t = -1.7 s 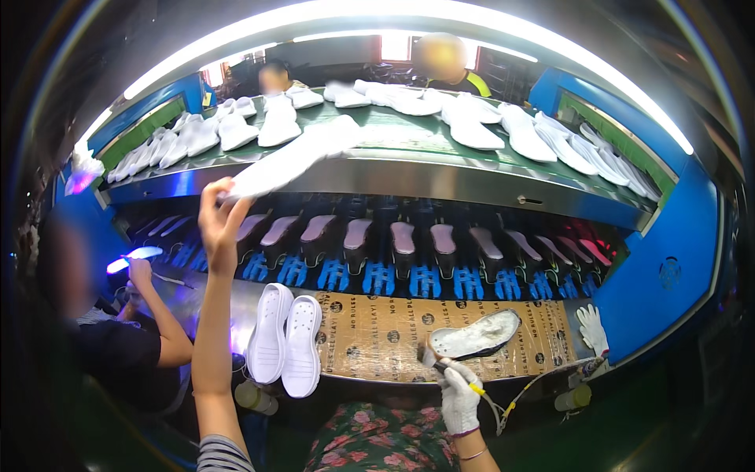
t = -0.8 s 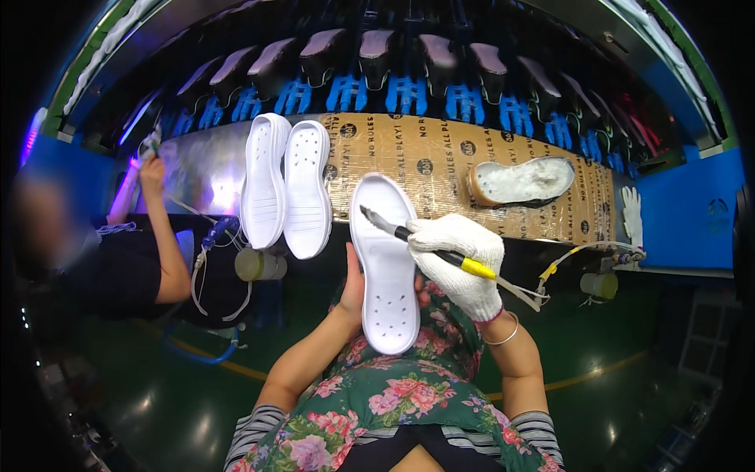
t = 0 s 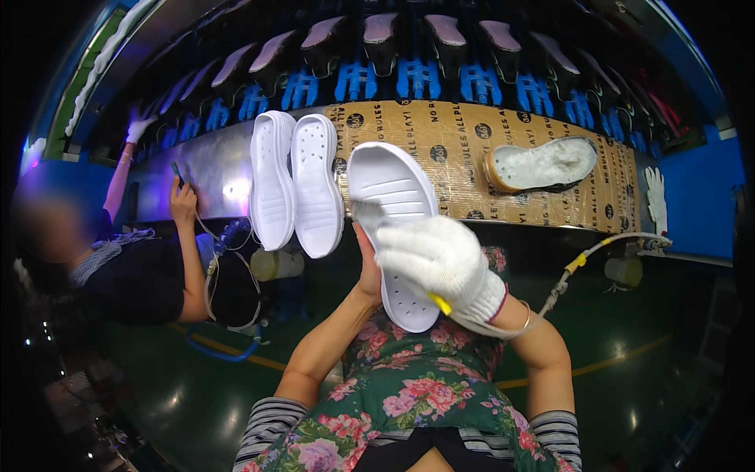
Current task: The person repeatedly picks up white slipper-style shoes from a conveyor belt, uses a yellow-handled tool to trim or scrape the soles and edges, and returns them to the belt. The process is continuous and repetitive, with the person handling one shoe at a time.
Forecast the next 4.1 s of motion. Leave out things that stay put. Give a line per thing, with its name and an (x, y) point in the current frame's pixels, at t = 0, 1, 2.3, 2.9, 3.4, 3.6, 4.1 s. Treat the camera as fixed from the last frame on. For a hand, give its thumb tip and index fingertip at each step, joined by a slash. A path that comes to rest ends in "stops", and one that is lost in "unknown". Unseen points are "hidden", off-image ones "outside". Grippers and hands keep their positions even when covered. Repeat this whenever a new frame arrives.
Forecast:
yellow-handled brush tool with hose: (413, 269) (398, 307) (407, 295) (454, 216) (422, 213) (416, 225) (391, 260)
white shoe sole: (399, 230) (339, 199) (422, 199) (387, 236) (390, 222) (401, 232) (372, 207)
left hand: (343, 229)/(402, 208) (285, 204)/(371, 173) (399, 170)/(418, 183) (340, 219)/(396, 209) (333, 236)/(403, 204) (359, 248)/(410, 221) (344, 240)/(390, 212)
right hand: (404, 269)/(388, 258) (389, 312)/(372, 306) (399, 300)/(386, 294) (446, 222)/(445, 207) (413, 229)/(400, 208) (407, 225)/(386, 199) (386, 270)/(370, 253)

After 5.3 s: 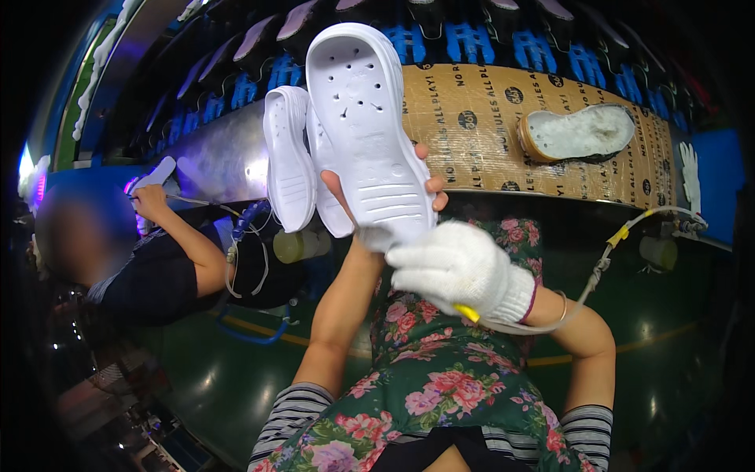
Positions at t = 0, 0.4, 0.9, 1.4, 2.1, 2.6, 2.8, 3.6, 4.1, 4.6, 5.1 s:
yellow-handled brush tool with hose: (425, 281) (440, 277) (445, 284) (433, 290) (517, 147) (595, 223) (560, 210) (541, 218) (549, 196) (499, 216) (476, 217)
white shoe sole: (372, 142) (389, 144) (445, 150) (484, 169) (441, 182) outside hidden hidden hidden hidden hidden
white shoe sole: hidden hidden hidden hidden hidden hidden hidden hidden hidden (434, 253) (438, 231)
left hand: (313, 179)/(411, 140) (308, 178)/(432, 158) (336, 161)/(457, 156) (343, 160)/(463, 156) (386, 170)/(468, 172) unknown
right hand: (427, 282)/(401, 278) (426, 294)/(415, 286) (430, 298)/(423, 289) (427, 297)/(410, 292) (507, 148)/(504, 133) (586, 226)/(595, 214) (550, 204)/(548, 190) (530, 214)/(529, 200) (539, 192)/(538, 177) (486, 236)/(486, 221) (470, 228)/(464, 210)

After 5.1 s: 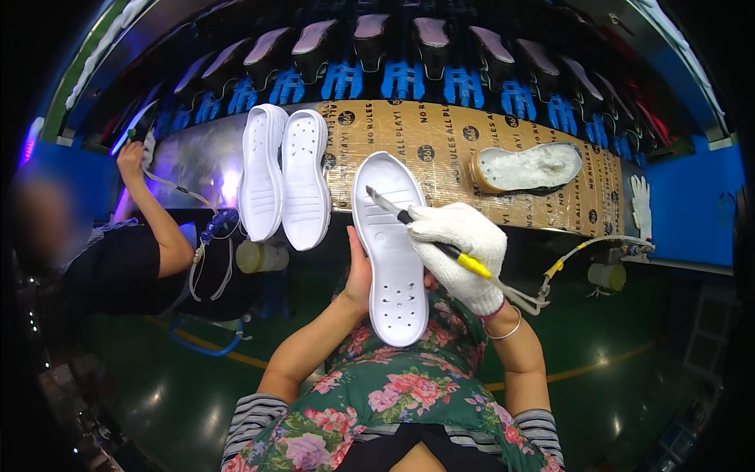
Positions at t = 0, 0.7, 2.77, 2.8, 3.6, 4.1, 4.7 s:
yellow-handled brush tool with hose: (427, 234) (396, 263) (393, 285) (392, 275) (435, 219) (410, 205) (377, 239)
white shoe sole: (392, 250) (381, 230) (404, 194) (408, 189) (372, 230) (382, 219) (364, 206)
left hand: (338, 227)/(418, 224) (325, 218)/(393, 203) (377, 171)/(408, 179) (384, 175)/(408, 178) (328, 219)/(380, 208) (325, 232)/(396, 205) (329, 234)/(376, 208)
right hand: (421, 244)/(417, 227) (394, 267)/(376, 253) (382, 287)/(370, 278) (384, 281)/(374, 272) (427, 224)/(426, 209) (400, 215)/(391, 195) (371, 247)/(359, 232)

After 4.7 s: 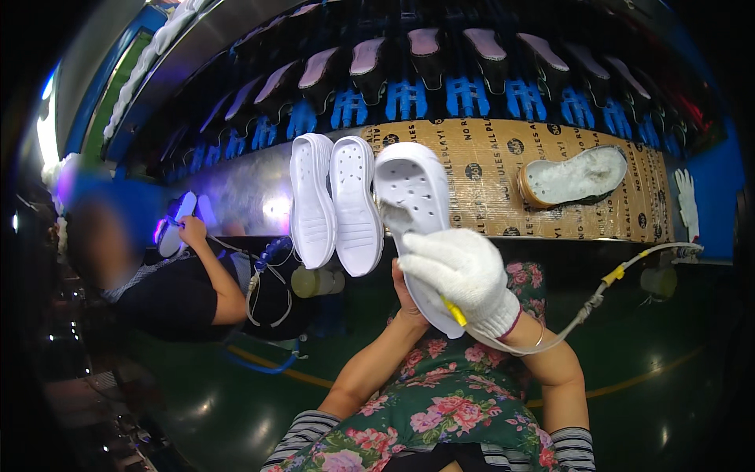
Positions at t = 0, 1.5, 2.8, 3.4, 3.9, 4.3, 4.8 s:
yellow-handled brush tool with hose: (427, 268) (448, 299) (522, 205) (579, 252) (541, 253) (540, 253) (546, 224)
white shoe sole: (415, 230) (424, 185) (461, 217) outside hidden hidden hidden
left hand: (382, 259)/(427, 230) (341, 199)/(443, 182) (413, 211)/(481, 217) outside unknown
right hand: (422, 276)/(409, 263) (441, 303)/(428, 299) (510, 205)/(506, 197) (566, 252)/(569, 239) (532, 253)/(533, 238) (531, 249)/(531, 236) (536, 220)/(537, 206)

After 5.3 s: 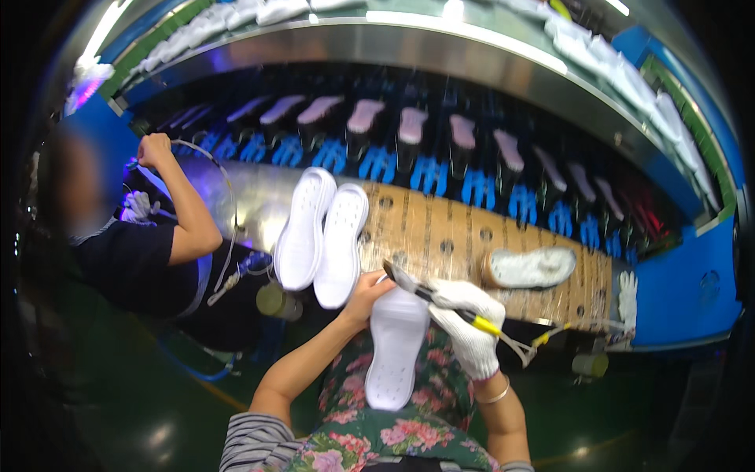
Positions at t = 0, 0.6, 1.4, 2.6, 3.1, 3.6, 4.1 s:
yellow-handled brush tool with hose: (442, 302) (436, 295) (427, 298) (408, 341) (389, 361) (409, 340) (464, 305)
white shoe sole: (396, 342) (402, 314) (392, 303) (363, 255) (405, 253) (434, 283) (385, 223)
left hand: (393, 282)/(401, 281) (357, 292)/(423, 287) (351, 281)/(403, 273) (316, 244)/(398, 254) (350, 226)/(430, 255) (428, 261)/(426, 272) (375, 222)/(400, 210)
right hand: (431, 312)/(435, 299) (425, 297)/(422, 281) (420, 307)/(418, 292) (397, 347)/(393, 334) (385, 364)/(376, 354) (400, 344)/(397, 334) (458, 305)/(459, 293)

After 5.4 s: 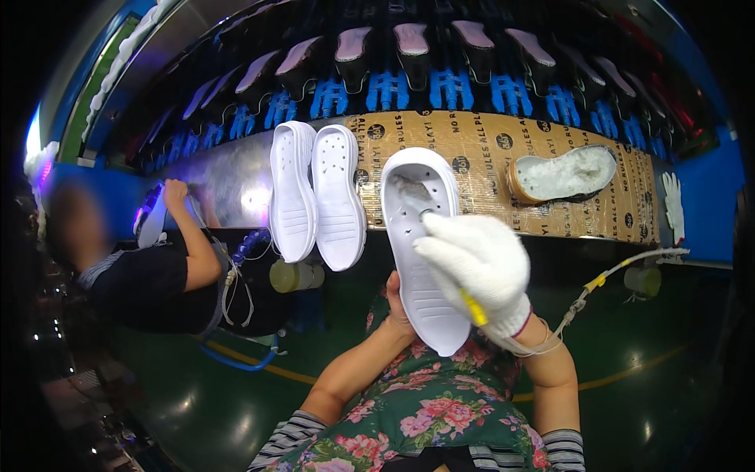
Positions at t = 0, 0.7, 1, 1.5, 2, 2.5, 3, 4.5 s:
yellow-handled brush tool with hose: (446, 260) (429, 272) (430, 283) (441, 307) (439, 309) (423, 323) (441, 290) (533, 243)
white shoe sole: (422, 250) (390, 212) (378, 199) (383, 185) (444, 187) (461, 189) (415, 169) hidden
left hand: (388, 270)/(431, 242) (348, 233)/(416, 203) (338, 223)/(414, 193) (331, 214)/(424, 190) (342, 193)/(455, 202) (349, 187)/(454, 194) (336, 193)/(443, 179) unknown
right hand: (439, 261)/(422, 241) (425, 271)/(413, 261) (420, 285)/(410, 274) (428, 321)/(419, 310) (431, 315)/(417, 305) (420, 336)/(403, 329) (422, 294)/(415, 287) (523, 244)/(524, 231)

